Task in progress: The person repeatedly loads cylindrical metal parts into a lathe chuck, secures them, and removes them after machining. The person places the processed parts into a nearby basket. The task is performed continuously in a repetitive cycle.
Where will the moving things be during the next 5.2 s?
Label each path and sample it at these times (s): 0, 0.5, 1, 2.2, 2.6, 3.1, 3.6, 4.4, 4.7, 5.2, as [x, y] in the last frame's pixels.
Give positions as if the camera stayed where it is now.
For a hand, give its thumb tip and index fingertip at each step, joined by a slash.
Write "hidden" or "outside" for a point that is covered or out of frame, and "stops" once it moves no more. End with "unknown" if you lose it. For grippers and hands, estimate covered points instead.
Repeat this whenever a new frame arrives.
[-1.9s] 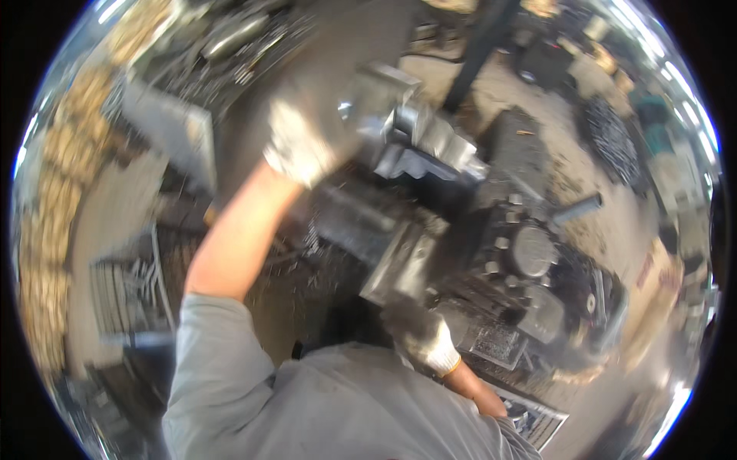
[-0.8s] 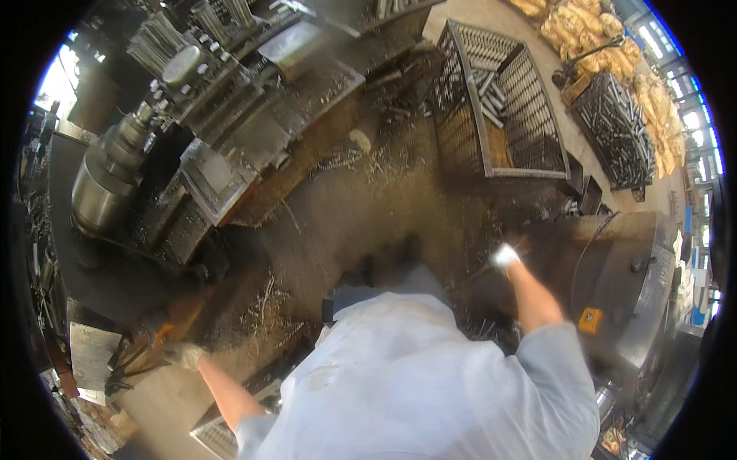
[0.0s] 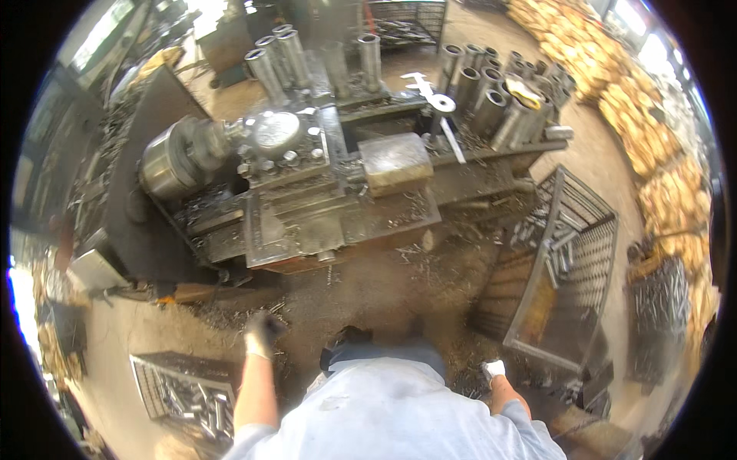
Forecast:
flared steel tube: [235, 130] [235, 130] [235, 130] [246, 129] [251, 131] [233, 131] [267, 245] [298, 221] stops
flared steel tube: [265, 75] [265, 75] [265, 75] [265, 75] [265, 75] [265, 75] [265, 75] [265, 75] [281, 78] [219, 60]
split metal sleeve half: hidden hidden hidden hidden hidden [244, 140] [273, 255] [238, 251] [230, 281] [178, 239]
split metal sleeve half: hidden hidden hidden hidden hidden [257, 123] [286, 249] [263, 243] stops
left hand: [261, 311]/[264, 317] [267, 302]/[272, 301] [259, 303]/[265, 303] [184, 188]/[170, 174] [186, 136]/[173, 127] [193, 157]/[182, 140] [259, 235]/[269, 233] [210, 231]/[243, 220] [201, 267]/[228, 255] [187, 241]/[177, 219]
right hand: [479, 361]/[479, 361] [434, 229]/[436, 219] [278, 161]/[276, 155] [256, 147]/[259, 143] [265, 148]/[279, 136] [247, 170]/[275, 138] [285, 280]/[297, 271] [332, 117]/[331, 102] [275, 68]/[279, 58] [226, 61]/[238, 47]

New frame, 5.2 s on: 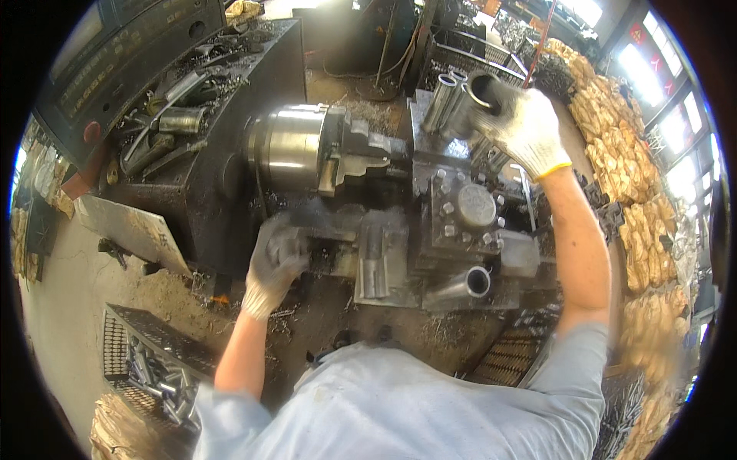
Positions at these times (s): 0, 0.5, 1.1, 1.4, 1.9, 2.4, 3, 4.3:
flared steel tube: [461, 287] [461, 287] [461, 287] [461, 287] [461, 287] [461, 287] [461, 287] outside
flared steel tube: [474, 103] [319, 273] [364, 217] [424, 149] [396, 164] [399, 164] [398, 163] hidden
split metal sleeve half: [288, 245] [325, 244] [381, 242] [427, 153] hidden hidden hidden hidden
split metal sleeve half: [373, 278] [374, 274] [402, 230] [426, 144] hidden hidden hidden hidden
left hand: [307, 255]/[288, 217] [303, 246]/[323, 253] [326, 234]/[337, 208] [287, 276]/[285, 270] [199, 317]/[205, 314] [198, 312]/[209, 318] [141, 112]/[124, 86] outside
right hand: [475, 108]/[484, 99] [367, 287]/[384, 275] [389, 267]/[393, 207] [449, 151]/[439, 129] [407, 185]/[396, 155] [414, 167]/[410, 139] [521, 279]/[524, 261] outside

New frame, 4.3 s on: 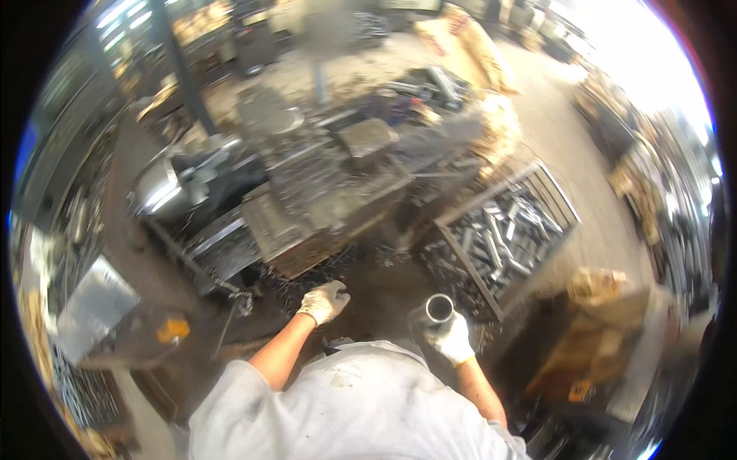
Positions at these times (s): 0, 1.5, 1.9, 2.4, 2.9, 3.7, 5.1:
flared steel tube: [434, 315] [307, 159] [307, 159] [307, 159] [307, 159] [307, 159] [202, 111]
flared steel tube: hidden [237, 160] [232, 161] [253, 142] [247, 199] [478, 188] hidden
split metal sleeve half: hidden hidden hidden [247, 143] [234, 202] [246, 258] [215, 117]
split metal sleeve half: hidden hidden hidden [245, 139] [244, 188] [264, 217] [210, 107]
left hand: [346, 296]/[341, 289] [161, 165]/[148, 154] [162, 161]/[148, 152] [167, 162]/[157, 146] [239, 193]/[242, 186] [228, 238]/[247, 235] [197, 238]/[206, 235]
right hand: [419, 324]/[427, 312] [287, 132]/[287, 134] [241, 152]/[237, 152] [262, 128]/[261, 123] [250, 217]/[243, 166] [465, 203]/[478, 203] [233, 108]/[214, 94]

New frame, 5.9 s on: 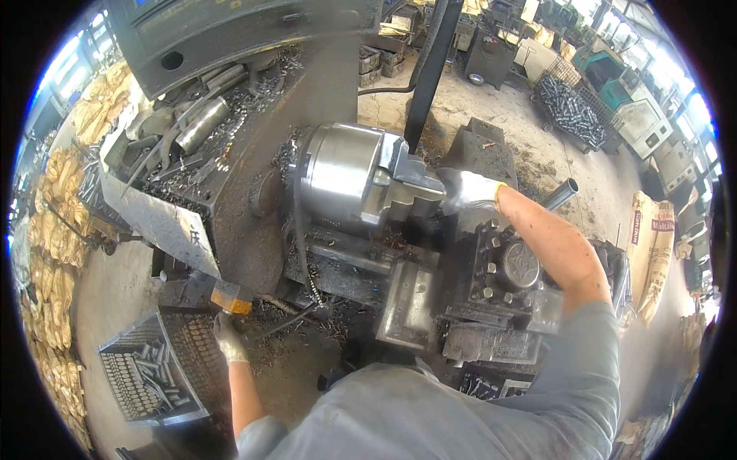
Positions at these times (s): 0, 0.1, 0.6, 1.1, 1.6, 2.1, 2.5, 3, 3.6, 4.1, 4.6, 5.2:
flared steel tube: hidden hidden hidden hidden hidden hidden hidden [155, 348] [154, 345] [137, 395] outside hidden
flared steel tube: hidden hidden hidden hidden hidden hidden hidden [154, 354] [154, 351] [129, 394] outside outside
left hand: [220, 312]/[232, 312] [219, 310]/[229, 310] [286, 89]/[270, 42] [320, 302]/[314, 298] outside outside outside [151, 410]/[150, 421] [152, 415]/[149, 422] [144, 405]/[149, 416] outside outside
right hand: [445, 209]/[434, 175] [463, 199]/[460, 165] [440, 351]/[437, 336] [385, 376]/[377, 363] [295, 448]/[290, 443] outside [176, 425]/[174, 420] [164, 353]/[170, 356] [159, 341]/[163, 344] [141, 390]/[139, 390] outside unknown

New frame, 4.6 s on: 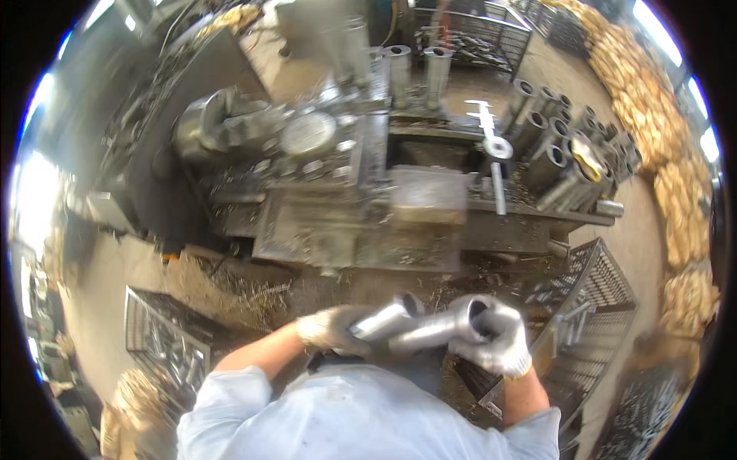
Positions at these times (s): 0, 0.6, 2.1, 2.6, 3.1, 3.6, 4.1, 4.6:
flared steel tube: [276, 118] [276, 118] [289, 117] [257, 85] [243, 242] [306, 222] [300, 228] [300, 228]
flared steel tube: [443, 327] [331, 58] [342, 64] stops
flared steel tube: [386, 319] [274, 207] [261, 204] [261, 204] [261, 204] [264, 200] [211, 224] [205, 177]
split metal sleeve half: hidden hidden hidden [292, 91] [271, 254] [258, 240] [241, 223] [222, 201]
split metal sleeve half: hidden hidden hidden [292, 77] [281, 249] [280, 241] [280, 233] [233, 189]
left hand: [369, 353]/[385, 320] [301, 229]/[294, 202] [217, 127]/[206, 105] [222, 127]/[206, 104] [257, 242]/[272, 236] [279, 233]/[260, 201] [193, 207]/[223, 201] [242, 181]/[275, 177]
right hand: [452, 348]/[467, 332] [326, 46]/[344, 43] [304, 131]/[312, 137] [310, 99]/[313, 75] [283, 285]/[299, 275] [327, 248]/[344, 232] [280, 248]/[287, 237] [209, 218]/[235, 185]

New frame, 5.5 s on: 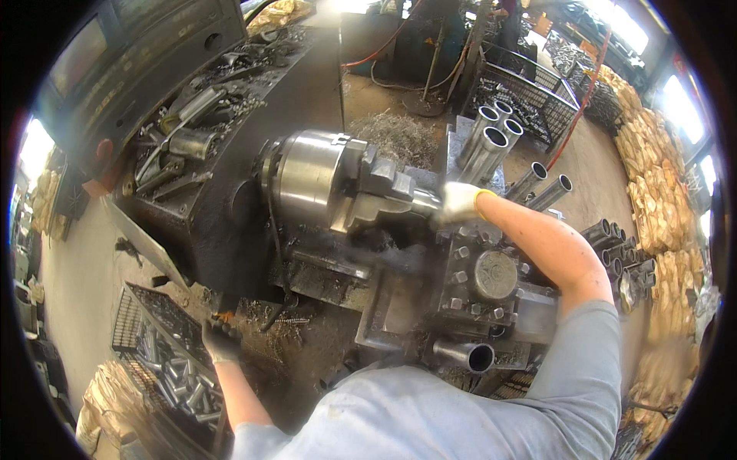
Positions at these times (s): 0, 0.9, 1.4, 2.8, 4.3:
flared steel tube: [464, 355] [464, 355] [464, 355] outside outside
left hand: [206, 319]/[216, 323] [213, 309]/[217, 310] [166, 118]/[145, 94] outside unknown
right hand: [434, 221]/[443, 209] [553, 279]/[560, 260] [539, 367]/[548, 354] outside unknown

